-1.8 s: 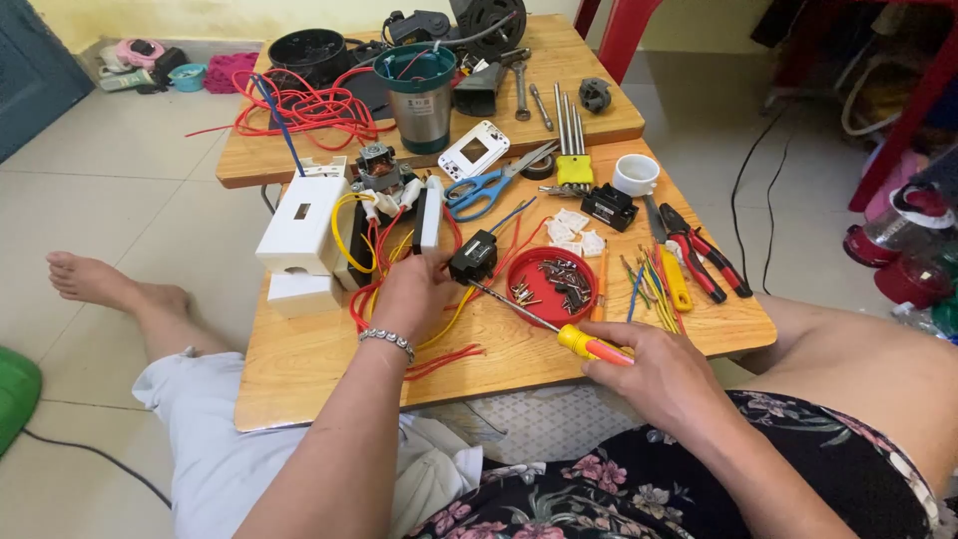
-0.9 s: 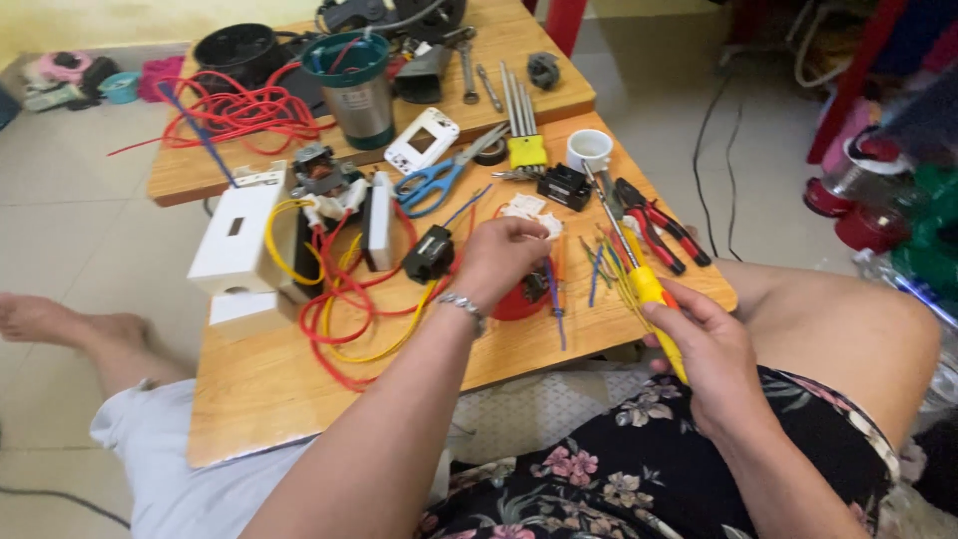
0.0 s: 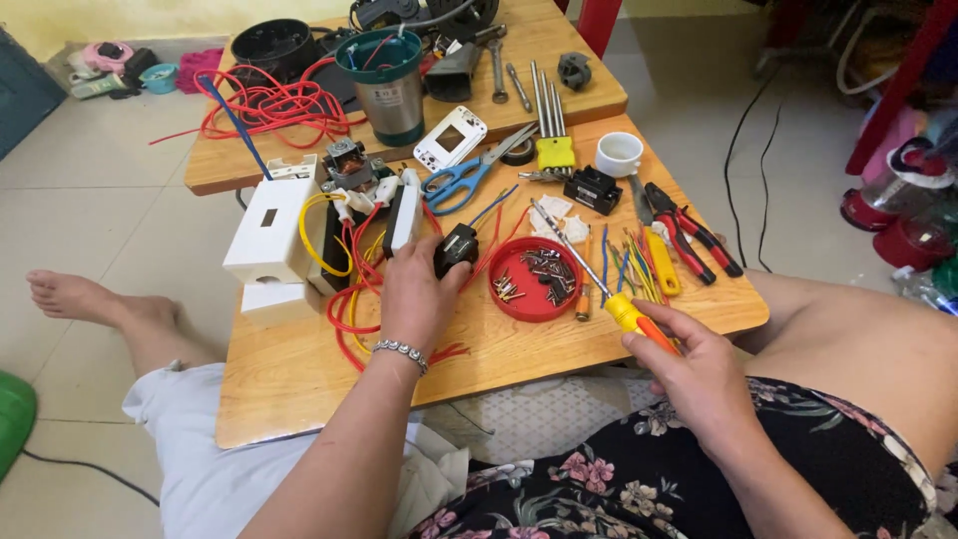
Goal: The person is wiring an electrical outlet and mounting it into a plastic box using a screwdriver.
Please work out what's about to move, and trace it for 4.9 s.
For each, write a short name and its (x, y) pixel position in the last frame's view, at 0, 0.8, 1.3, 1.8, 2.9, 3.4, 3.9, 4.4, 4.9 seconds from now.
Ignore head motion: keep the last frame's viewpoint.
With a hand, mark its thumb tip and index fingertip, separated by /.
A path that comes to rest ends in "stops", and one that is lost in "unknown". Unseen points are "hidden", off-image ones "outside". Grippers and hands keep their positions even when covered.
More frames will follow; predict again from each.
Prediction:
yellow and red screwdriver: (618, 307) (568, 341) (558, 334) (551, 337) (551, 349) (551, 353) (548, 355) stops
short blue wire: (493, 205) (505, 218) stops
left hand: (467, 268)/(442, 239) (429, 245)/(443, 253) (436, 250)/(449, 254) (436, 239)/(438, 247) (431, 248)/(447, 250) stops
right hand: (628, 341)/(643, 308) (591, 375)/(591, 344) (583, 366)/(585, 338) (571, 363)/(573, 338) (576, 354)/(568, 383) (575, 358)/(564, 382) (571, 363)/(564, 387) (576, 353)/(564, 373) (561, 362)/(558, 390)

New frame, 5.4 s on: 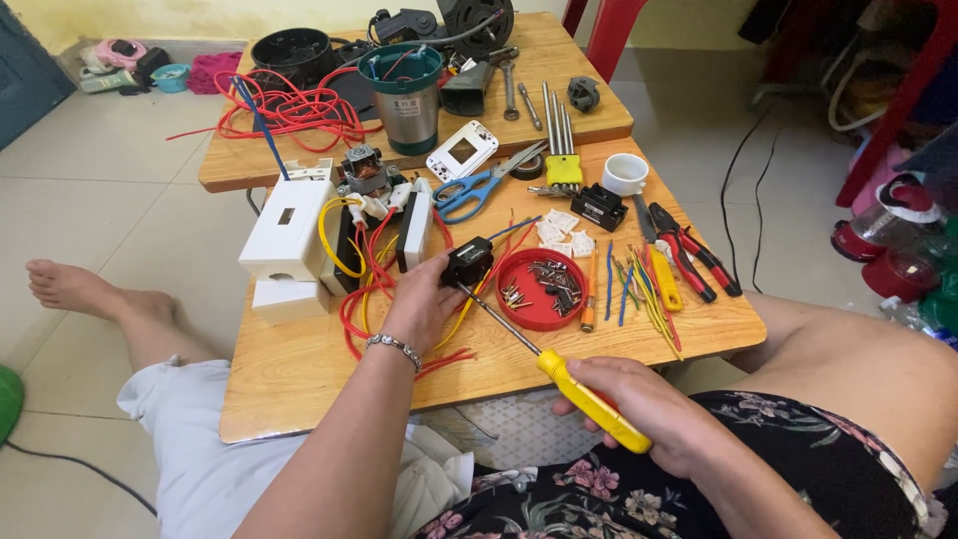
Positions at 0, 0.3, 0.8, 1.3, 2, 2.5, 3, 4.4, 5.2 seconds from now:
yellow and red screwdriver: (551, 364) (550, 362) (547, 363) (547, 358) (542, 352) (548, 366) (550, 368) (575, 348) (566, 357)
black outlet module with wires: (467, 262) (467, 263) (467, 263) (466, 263) (461, 258) (454, 254) (455, 247) (468, 248) (473, 257)
short blue wire: (513, 226) (514, 227) (515, 226) (514, 225) (509, 214) (494, 212) (496, 198) (447, 201) (466, 198)
left hand: (443, 256)/(455, 256) (442, 257)/(455, 257) (442, 256)/(456, 255) (441, 258)/(453, 253) (432, 256)/(444, 249) (421, 252)/(436, 256) (418, 251)/(436, 251) (466, 247)/(448, 231) (481, 279)/(461, 241)
right hand: (574, 361)/(558, 384) (564, 380)/(559, 378) (562, 373)/(556, 382) (576, 353)/(548, 379) (575, 350)/(534, 370) (567, 373)/(547, 389) (565, 386)/(555, 387) (581, 372)/(569, 353) (573, 382)/(564, 369)

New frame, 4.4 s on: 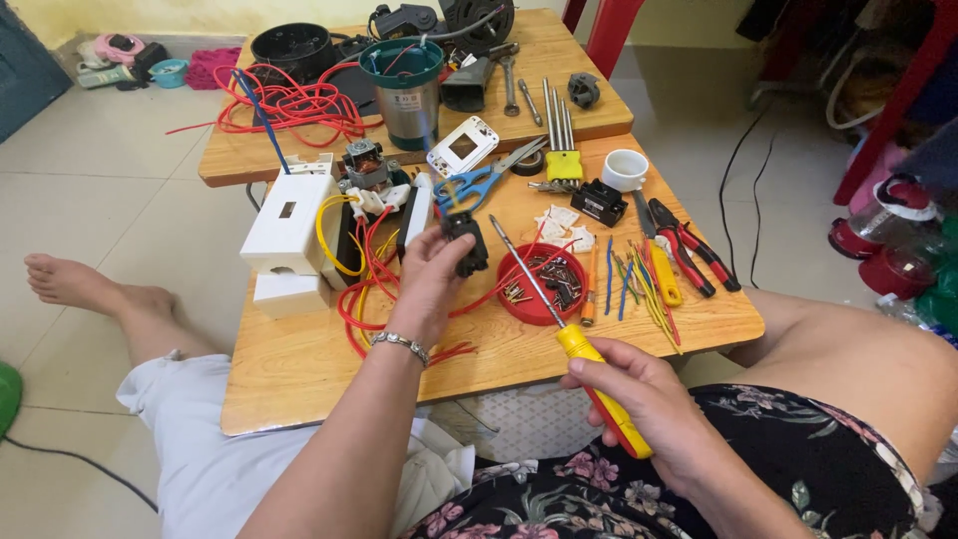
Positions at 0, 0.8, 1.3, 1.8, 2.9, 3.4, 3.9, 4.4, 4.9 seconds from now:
yellow and red screwdriver: (573, 341) (564, 350) (548, 354) (548, 350) (558, 358) stops
short blue wire: (445, 195) (464, 192) (441, 176) (463, 187) (467, 190) (469, 192) (462, 196) (463, 189) (469, 190)
left hand: (464, 241)/(446, 225) (479, 273)/(459, 236) (475, 259)/(465, 240) (479, 273)/(466, 239) (481, 278)/(465, 239) (480, 278)/(465, 240) (479, 278)/(461, 240) (477, 278)/(455, 227) (475, 279)/(459, 235)
right hand: (579, 365)/(567, 347) (571, 375)/(562, 363) (560, 376)/(546, 370) (568, 359)/(541, 375) (558, 390)/(577, 364) (579, 382)/(554, 350) (576, 387)/(554, 383) (566, 385)/(557, 364) (563, 395)/(562, 350)

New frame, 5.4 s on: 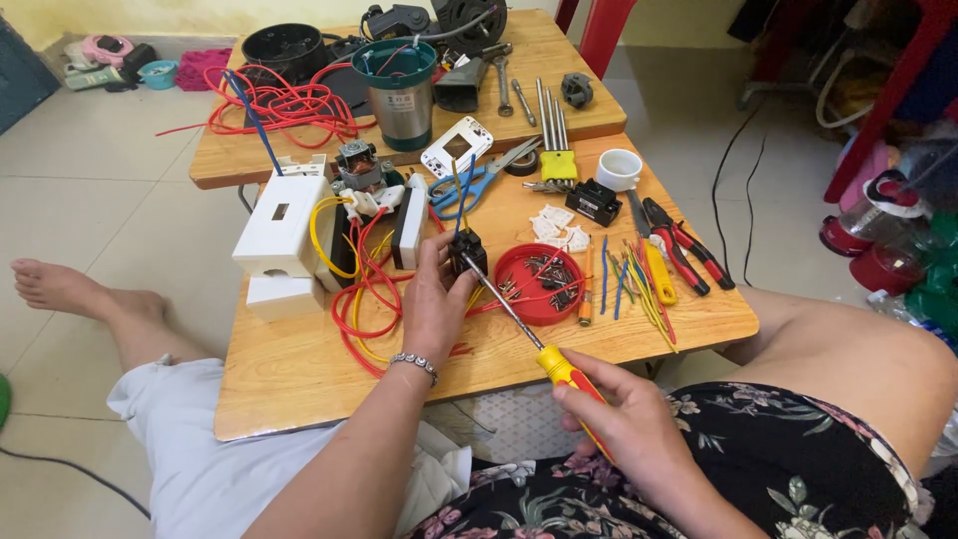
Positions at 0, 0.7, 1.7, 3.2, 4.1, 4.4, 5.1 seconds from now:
short blue wire: (465, 192) (467, 194) (468, 199) (625, 278) (621, 302) stops
left hand: (472, 277)/(455, 236) (472, 279)/(457, 236) (471, 280)/(454, 236) (611, 267)/(615, 265) (576, 275)/(540, 263) (557, 314)/(563, 307) (495, 223)/(494, 221)

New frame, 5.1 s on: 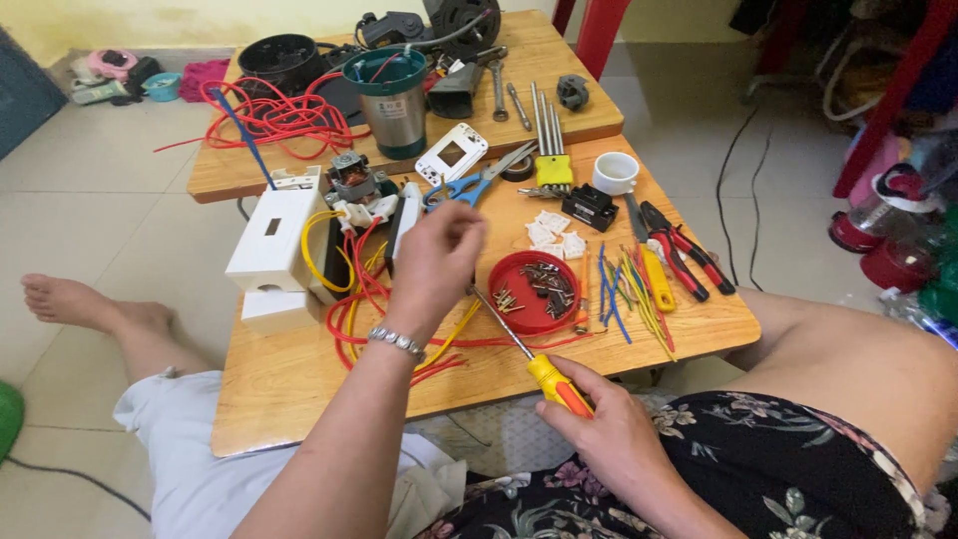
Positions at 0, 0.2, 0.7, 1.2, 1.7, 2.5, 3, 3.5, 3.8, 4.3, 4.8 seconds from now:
left hand: (479, 231)/(479, 228) (459, 257)/(426, 216) (458, 289)/(445, 235) (461, 292)/(448, 244) stops
right hand: (548, 412)/(550, 367) (546, 412)/(550, 366) (545, 407)/(562, 383) (559, 393)/(548, 402) (558, 389)/(541, 403) (550, 399)/(553, 396) (554, 385)/(544, 396) (565, 376)/(542, 390) (546, 399)/(550, 383) stops

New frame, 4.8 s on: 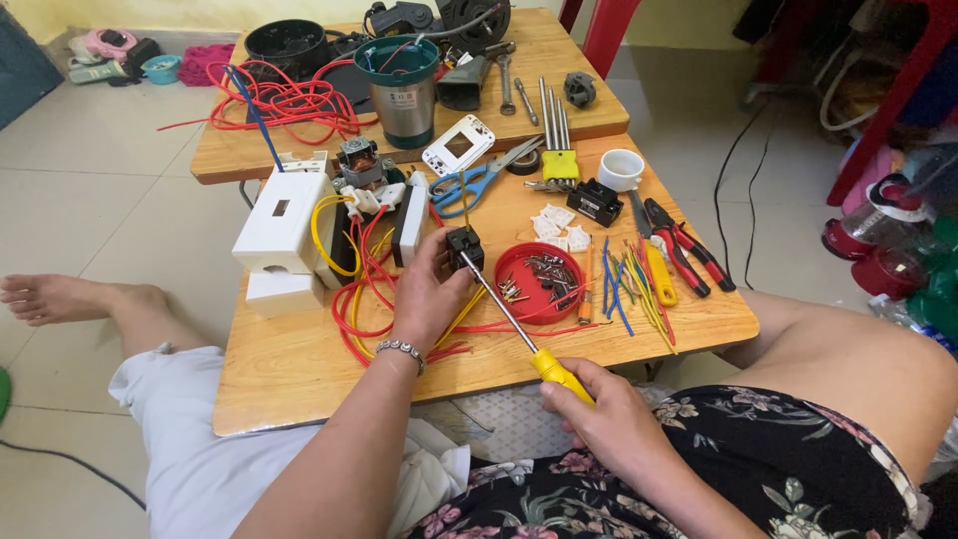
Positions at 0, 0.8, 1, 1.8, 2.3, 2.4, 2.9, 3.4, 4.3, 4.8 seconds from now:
yellow and red screwdriver: (543, 361) (546, 367) (563, 378) (560, 362) (558, 360) (557, 355) (561, 346) (546, 367) (561, 364) (553, 363)
right hand: (549, 392)/(549, 375) (558, 391)/(545, 392) (572, 405)/(567, 402) (571, 393)/(565, 381) (573, 387)/(561, 379) (574, 376)/(558, 374) (588, 352)/(554, 369) (560, 381)/(538, 392) (566, 397)/(581, 365) (586, 379)/(560, 402)

